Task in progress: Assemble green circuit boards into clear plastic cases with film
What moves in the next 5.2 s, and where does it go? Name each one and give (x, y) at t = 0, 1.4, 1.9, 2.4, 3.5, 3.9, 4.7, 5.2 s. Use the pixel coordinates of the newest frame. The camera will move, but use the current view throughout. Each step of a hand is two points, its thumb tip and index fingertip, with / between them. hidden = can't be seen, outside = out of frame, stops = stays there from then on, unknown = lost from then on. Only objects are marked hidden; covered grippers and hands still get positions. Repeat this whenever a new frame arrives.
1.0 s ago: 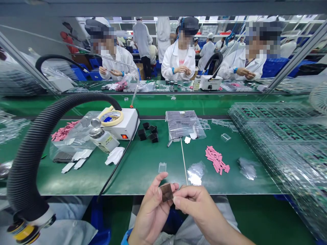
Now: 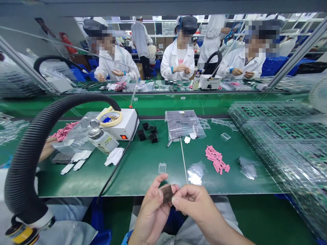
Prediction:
small dark LCD glass panel: (167, 194) (114, 236) outside (127, 231) hidden (185, 189) (163, 194) (165, 193)
clear plastic case: (162, 168) (162, 168) (162, 168) (162, 168) hidden hidden (163, 193) (164, 193)
left hand: (161, 189)/(166, 176) (110, 238)/(110, 226) (66, 235)/(42, 240) (120, 229)/(129, 209) (92, 237)/outside (91, 232)/(91, 243) (158, 191)/(169, 185) (159, 192)/(168, 186)
right hand: (171, 199)/(178, 205) (197, 200)/(201, 200) unknown

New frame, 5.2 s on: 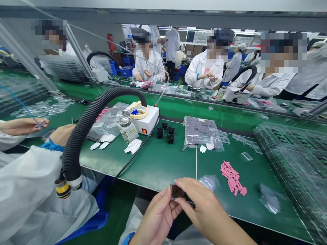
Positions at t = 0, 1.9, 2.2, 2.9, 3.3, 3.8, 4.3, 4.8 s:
small dark LCD glass panel: (177, 191) (175, 194) (160, 209) outside (145, 221) (150, 217) stops
clear plastic case: (174, 191) (172, 196) (161, 209) outside (153, 217) (156, 216) (157, 215) (153, 215)
pink rubber connector strip: hidden (225, 165) (196, 188) (86, 214) (147, 212) hidden hidden hidden
right hand: (183, 198)/(174, 186) (226, 168)/(226, 175) (195, 197)/(194, 193) (88, 212)/(92, 214) (158, 212)/(150, 214) (157, 209)/(147, 210) (150, 203)/(149, 212) (157, 198)/(156, 198)

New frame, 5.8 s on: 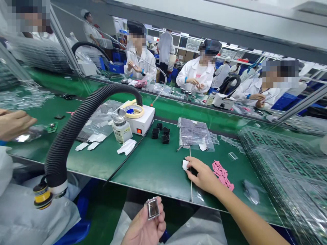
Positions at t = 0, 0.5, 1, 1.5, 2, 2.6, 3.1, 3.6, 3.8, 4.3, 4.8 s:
small dark LCD glass panel: (153, 208) (158, 202) (162, 208) (164, 209) (165, 213) (164, 214) (162, 216) (160, 219) (154, 223) outside outside
clear plastic case: (153, 209) (158, 203) (162, 208) (164, 210) (165, 214) (164, 216) (162, 218) (160, 220) (154, 224) outside outside
white backing film piece: (185, 165) (178, 182) (171, 200) (172, 203) (174, 206) (175, 208) (176, 212) (173, 210) (168, 211) (120, 226) (62, 213)
left hand: (150, 206)/(159, 199) (154, 200)/(164, 194) (158, 202)/(168, 200) (160, 202)/(170, 202) (162, 208)/(171, 207) (161, 209)/(173, 207) unknown
right hand: (188, 172)/(188, 170) (182, 188)/(181, 186) (174, 212)/(173, 215) (174, 216)/(173, 214) (176, 213)/(176, 210) (184, 213)/(184, 202) (179, 212)/(180, 216) (199, 197)/(198, 188) (170, 241)/(167, 199) (118, 231)/(120, 220) (53, 220)/(66, 207)

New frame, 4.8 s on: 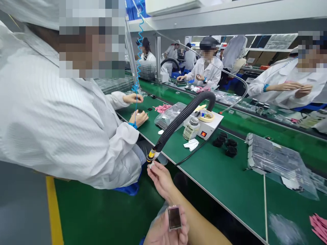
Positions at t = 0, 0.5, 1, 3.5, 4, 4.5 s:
small dark LCD glass panel: (174, 218) (199, 210) hidden hidden hidden hidden
clear plastic case: (174, 218) (199, 211) (211, 213) hidden hidden (262, 217)
white backing film piece: (152, 165) (236, 216) (219, 219) hidden hidden (263, 218)
left hand: (170, 215)/(181, 211) (194, 205)/(205, 203) (207, 207)/(214, 207) unknown
right hand: (152, 167)/(153, 163) (232, 230)/(231, 207) (221, 233)/(213, 209) (285, 229)/(273, 223) unknown

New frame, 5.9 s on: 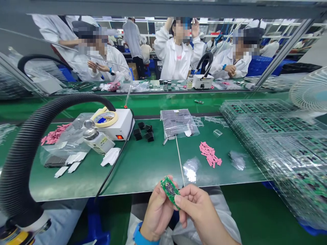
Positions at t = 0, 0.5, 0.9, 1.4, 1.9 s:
green circuit board: (171, 191) (170, 191) (165, 188) (165, 196) (165, 198)
left hand: (164, 187)/(170, 180) (163, 191)/(166, 181) (167, 191)/(165, 183) (164, 199)/(164, 191) (159, 196)/(163, 183)
right hand: (175, 196)/(177, 202) (174, 197)/(178, 200) (174, 202)/(171, 191) (176, 206)/(172, 201) (181, 207)/(174, 202)

